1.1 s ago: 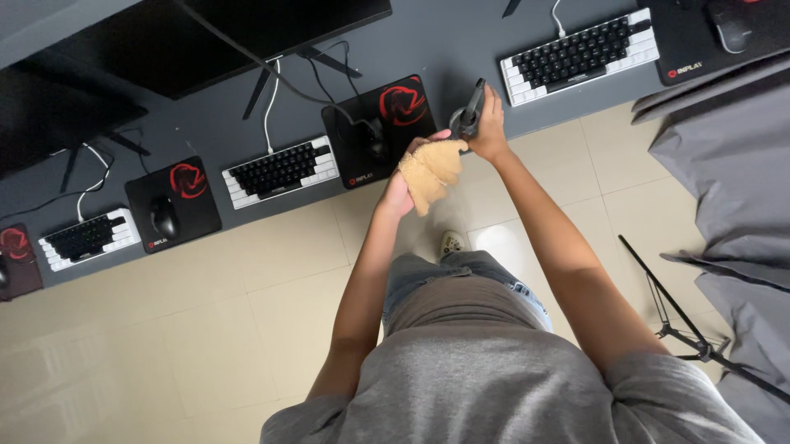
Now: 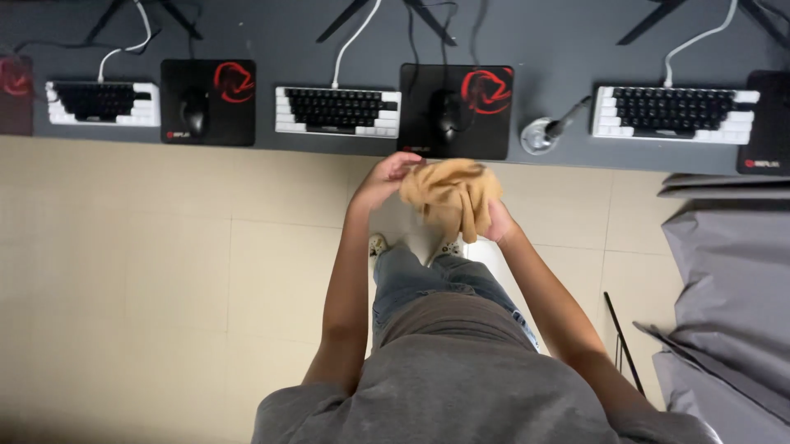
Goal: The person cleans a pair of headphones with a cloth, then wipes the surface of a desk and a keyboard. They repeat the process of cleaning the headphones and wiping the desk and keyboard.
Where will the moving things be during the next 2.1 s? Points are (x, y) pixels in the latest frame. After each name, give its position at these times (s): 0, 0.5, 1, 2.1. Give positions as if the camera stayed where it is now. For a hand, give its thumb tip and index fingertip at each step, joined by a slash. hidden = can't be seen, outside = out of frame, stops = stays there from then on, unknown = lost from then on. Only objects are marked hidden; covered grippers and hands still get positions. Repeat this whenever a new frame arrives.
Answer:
tan cleaning cloth: (453, 195) (402, 124) (375, 92) (360, 109)
left hand: (414, 182)/(420, 159) (341, 144)/(340, 135) (307, 109)/(310, 102) (303, 120)/(307, 120)
right hand: (473, 180)/(448, 181) (395, 132)/(416, 92) (334, 125)/(337, 82) (350, 141)/(365, 120)

